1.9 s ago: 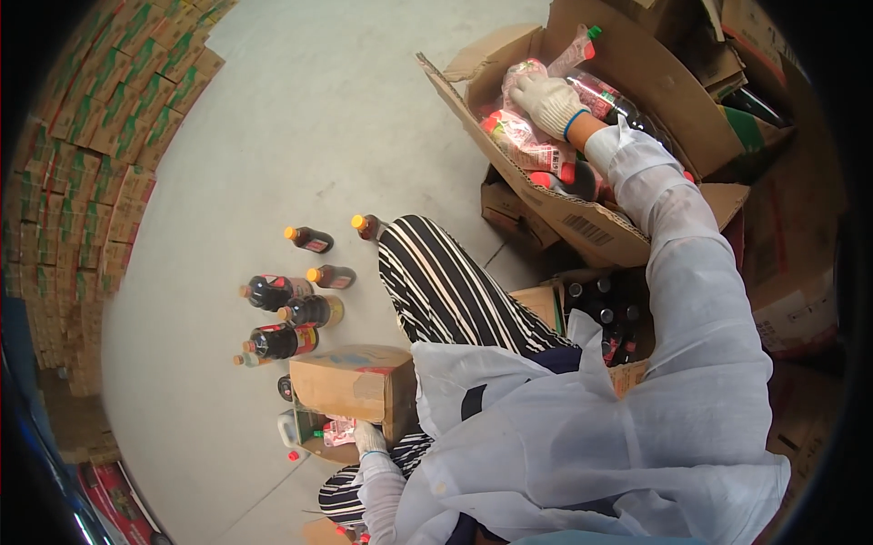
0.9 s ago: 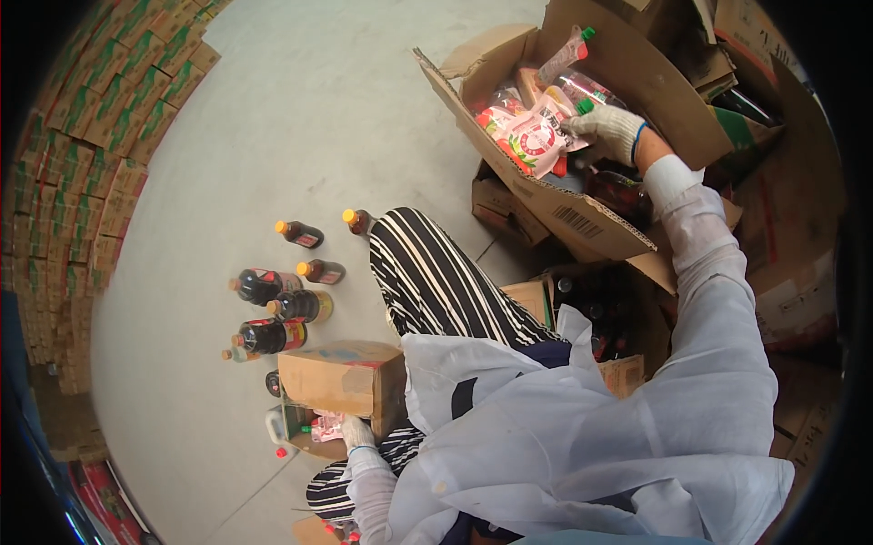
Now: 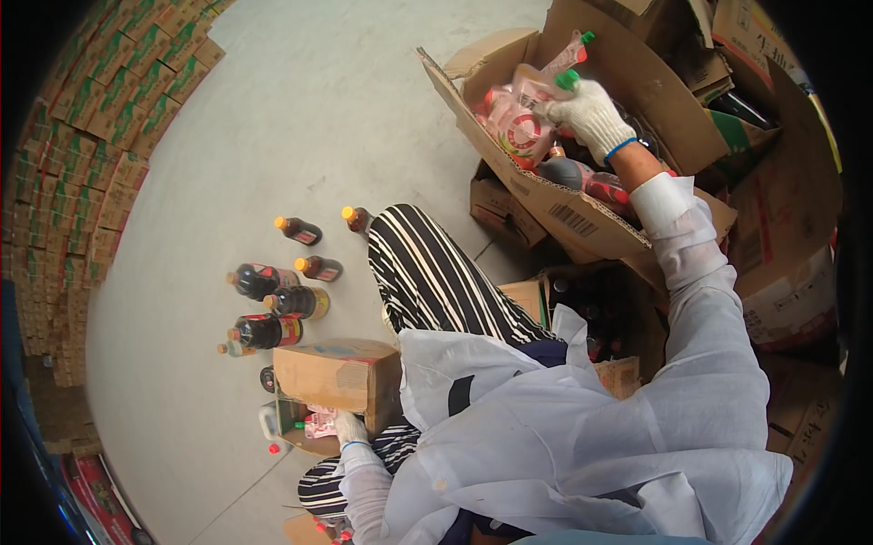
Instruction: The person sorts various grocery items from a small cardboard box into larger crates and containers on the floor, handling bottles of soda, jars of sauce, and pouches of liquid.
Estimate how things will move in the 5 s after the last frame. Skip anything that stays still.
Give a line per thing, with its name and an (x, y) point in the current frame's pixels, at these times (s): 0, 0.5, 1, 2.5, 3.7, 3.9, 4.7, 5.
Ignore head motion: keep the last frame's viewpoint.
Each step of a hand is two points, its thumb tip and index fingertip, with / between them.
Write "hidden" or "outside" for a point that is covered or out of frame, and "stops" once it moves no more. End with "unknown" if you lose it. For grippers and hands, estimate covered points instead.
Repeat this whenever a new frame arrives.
pair of pink sauce pouches: (522, 123) (298, 300) (270, 506) (314, 430) (329, 426) (331, 423) (317, 420) (315, 418)
left hand: (353, 415)/(351, 409) (346, 397)/(350, 396) (263, 466)/(264, 456) (313, 412)/(316, 413) (350, 438)/(344, 431) (348, 435)/(340, 429) (371, 422)/(366, 414) (370, 396)/(357, 386)
right hand: (534, 105)/(539, 97) (467, 205)/(456, 197) (336, 407)/(318, 405) (383, 326)/(387, 322) (385, 333)/(386, 327) (385, 332)/(386, 326) (393, 333)/(393, 328) (390, 338)/(391, 330)

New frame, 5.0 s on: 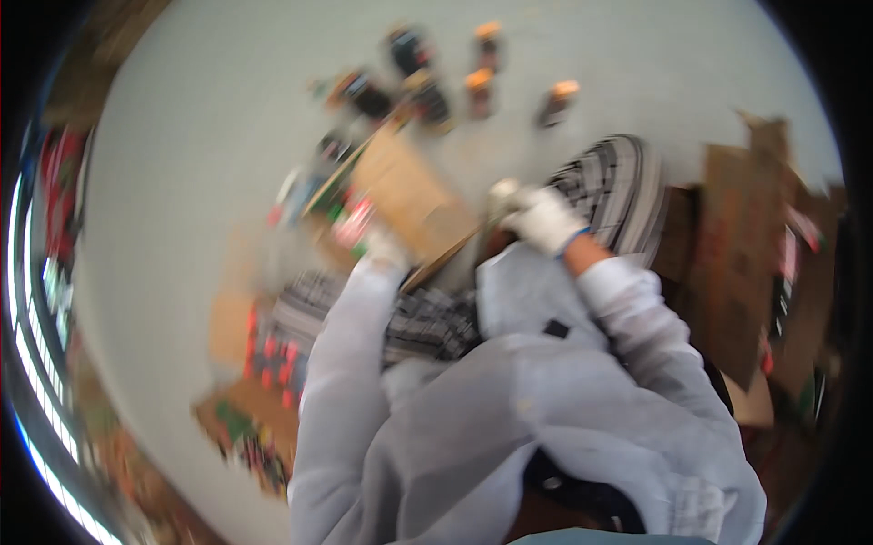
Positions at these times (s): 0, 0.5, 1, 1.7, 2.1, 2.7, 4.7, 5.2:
pink sauce pouch with green cap: (803, 228) (803, 228) (803, 228) (797, 221) (801, 211) (526, 42) hidden hidden
left hand: (414, 242)/(408, 222) (397, 239)/(393, 218) (391, 243)/(387, 225) (380, 250)/(376, 236) (374, 246)/(370, 235) (393, 242)/(382, 240) (358, 215)/(385, 207) (382, 195)/(389, 191)
right hand: (508, 222)/(512, 214) (579, 63)/(573, 27) (808, 215)/(832, 231) (795, 211)/(803, 208) (786, 205)/(786, 193) (605, 25)/(595, 63) (496, 186)/(488, 179) (506, 162)/(502, 151)

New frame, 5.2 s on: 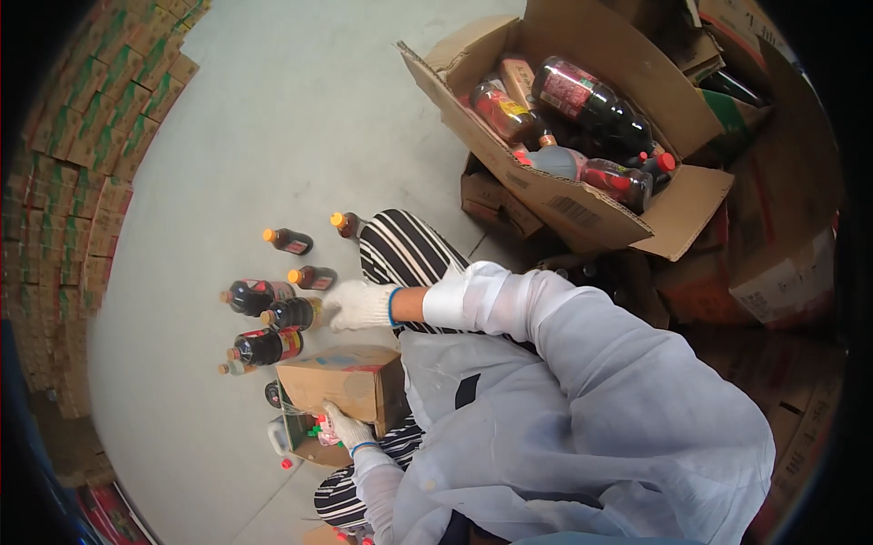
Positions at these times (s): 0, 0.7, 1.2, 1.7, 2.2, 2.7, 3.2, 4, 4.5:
grey jug with red cap: (554, 163) (554, 163) (554, 163) (548, 161) (550, 152) (553, 147) (566, 122) (355, 249) (377, 219)
left hand: (321, 402)/(327, 393) (257, 451)/(265, 444) (284, 439)/(287, 436) (296, 437)/(299, 433) (300, 440)/(304, 436) (300, 439)/(304, 435) (299, 437)/(302, 433) (297, 420)/(300, 414) (304, 419)/(308, 414)
right hand: (334, 330)/(331, 322) (574, 136)/(569, 114) (567, 184)/(566, 149) (547, 191)/(533, 146) (538, 174)/(529, 149) (548, 157)/(542, 140) (559, 111)/(553, 85) (346, 195)/(322, 163) (372, 221)/(371, 203)

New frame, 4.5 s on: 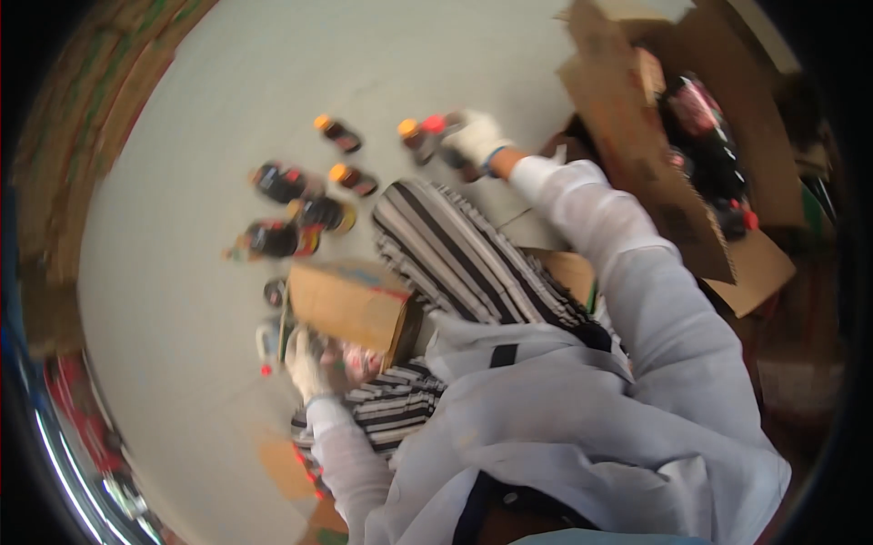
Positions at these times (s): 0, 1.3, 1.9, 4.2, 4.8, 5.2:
large dark sauce bottle with red label and handle: (707, 136) (707, 136) hidden hidden (693, 115) (695, 123)
left hand: (301, 332)/(305, 327) (350, 335)/(349, 338) (394, 362)/(408, 350) (348, 340)/(346, 338) (322, 353)/(329, 346) (321, 352)/(330, 348)
right hand: (444, 145)/(446, 126) (358, 208)/(345, 184) (386, 313)/(390, 274) (669, 106)/(680, 78) (684, 126)/(702, 85) (713, 110)/(706, 100)

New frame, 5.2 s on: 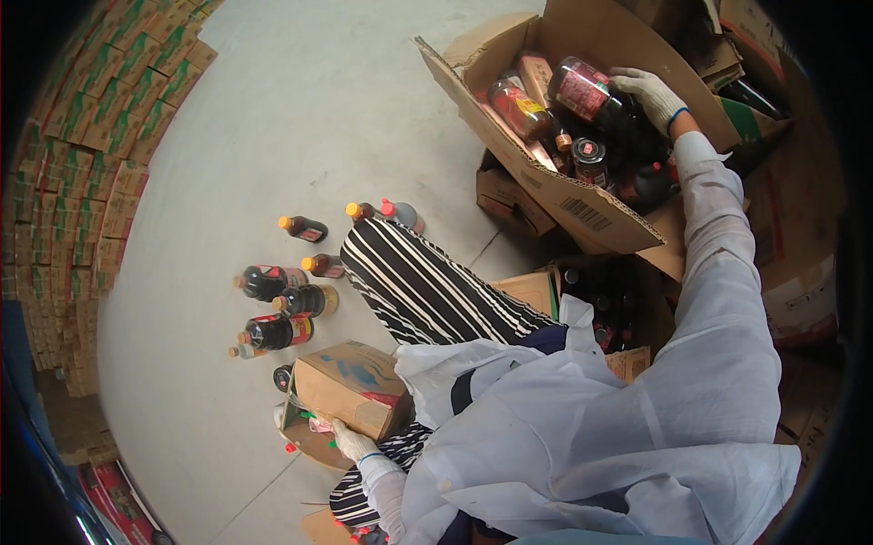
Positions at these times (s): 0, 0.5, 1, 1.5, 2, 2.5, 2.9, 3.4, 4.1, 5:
large dark sauce bottle with red label and handle: (600, 104) (600, 111) (594, 117) (580, 110) (502, 109) (277, 296) (346, 317) (356, 296) (339, 308) (339, 308)
small cardboard box: (344, 402) (344, 399) (343, 402) (346, 400) (343, 399) (333, 407) (336, 411) (338, 410) (337, 407) (256, 472)
left hand: (332, 420)/(341, 416) (333, 418)/(341, 413) (330, 419)/(339, 413) (333, 417)/(340, 411) (336, 412)/(342, 411) (349, 394)/(338, 406) (353, 390)/(344, 412) (357, 390)/(348, 410) (351, 395)/(344, 404) outside
right hand: (613, 82)/(608, 75) (638, 137)/(614, 96) (614, 116)/(610, 106) (601, 126)/(598, 102) (597, 114)/(598, 56) (317, 219)/(270, 221) (345, 296)/(344, 294) (356, 305)/(357, 303) (365, 332)/(360, 332) (415, 338)/(408, 337)

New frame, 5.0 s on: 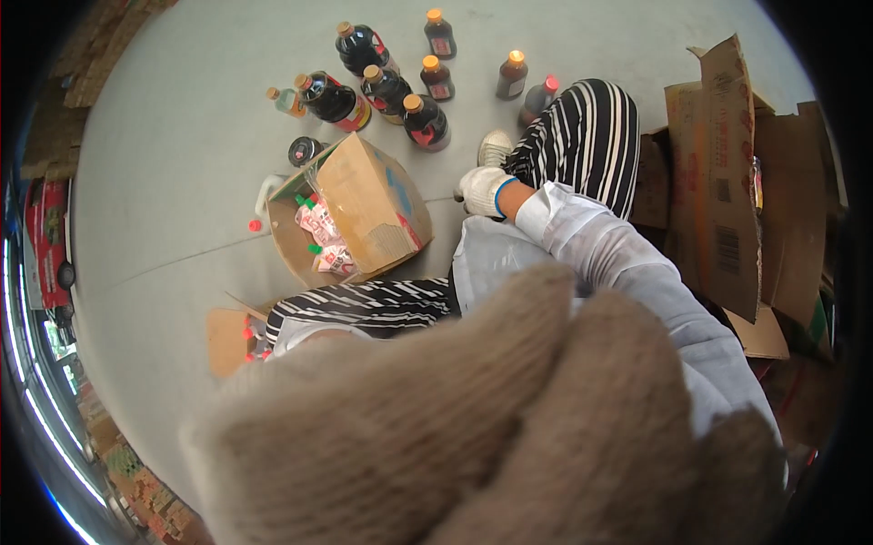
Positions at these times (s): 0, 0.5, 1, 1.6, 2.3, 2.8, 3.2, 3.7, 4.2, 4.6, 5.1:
left hand: (583, 512)/(704, 501) (343, 213)/(331, 213) (339, 211)/(343, 205) (325, 216)/(332, 219) (332, 220)/(337, 222) (364, 203)/(361, 215) (362, 198)/(362, 209) (363, 198)/(366, 203) (365, 198)/(363, 206) (364, 201)/(362, 210) (353, 206)/(349, 209)
right hand: (472, 205)/(463, 200) (423, 139)/(414, 128) (790, 184)/(795, 169) (724, 255)/(732, 257) (715, 245)/(715, 247) (743, 194)/(732, 193) (734, 139)/(725, 136) (709, 126)/(702, 118) (714, 139)/(709, 127) (717, 153)/(713, 138) (742, 206)/(745, 186)

